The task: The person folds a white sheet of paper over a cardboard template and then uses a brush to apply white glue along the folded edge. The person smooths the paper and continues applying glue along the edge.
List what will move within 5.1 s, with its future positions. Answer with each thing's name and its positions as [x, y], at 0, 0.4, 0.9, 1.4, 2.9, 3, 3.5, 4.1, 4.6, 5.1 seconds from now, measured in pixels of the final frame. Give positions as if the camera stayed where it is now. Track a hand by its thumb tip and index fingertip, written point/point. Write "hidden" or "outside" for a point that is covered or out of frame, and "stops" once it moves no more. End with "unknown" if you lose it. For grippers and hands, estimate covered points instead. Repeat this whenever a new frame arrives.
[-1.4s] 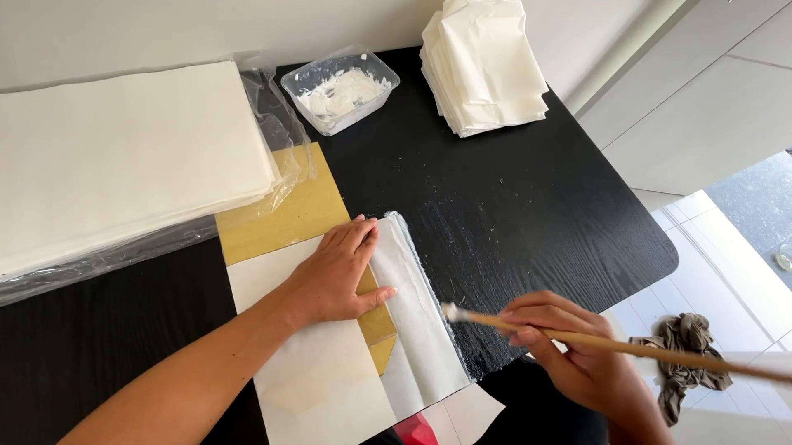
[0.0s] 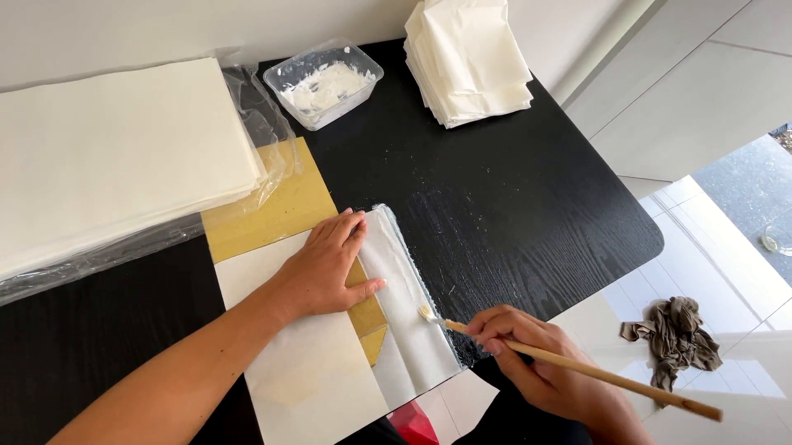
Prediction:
long wooden glue brush: [572, 365] [634, 375] [577, 376] [626, 403] [625, 372] [638, 374] [596, 358] [577, 365] [623, 362] [602, 374]
right hand: [493, 342]/[480, 344] [528, 360]/[510, 362] [497, 361]/[484, 357] [538, 366]/[513, 362] [550, 377]/[528, 391] [562, 363]/[528, 366] [523, 351]/[508, 370] [510, 341]/[496, 357] [541, 363]/[535, 386] [524, 370]/[522, 387]

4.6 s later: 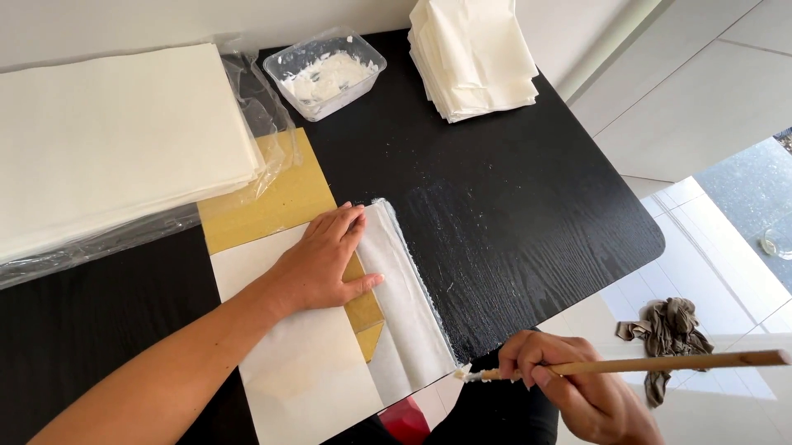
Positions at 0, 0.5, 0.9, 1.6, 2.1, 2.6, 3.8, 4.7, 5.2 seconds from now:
long wooden glue brush: [621, 365] [599, 375] [625, 336] [529, 249] [507, 226] [477, 194] [507, 247] [575, 316] [547, 309]
right hand: [538, 363]/[530, 386] [521, 369]/[517, 386] [534, 351]/[524, 360] [470, 280]/[468, 297] [447, 246]/[441, 243] [421, 209]/[417, 204] [447, 260]/[443, 264] [507, 348]/[494, 349] [464, 305]/[458, 300]

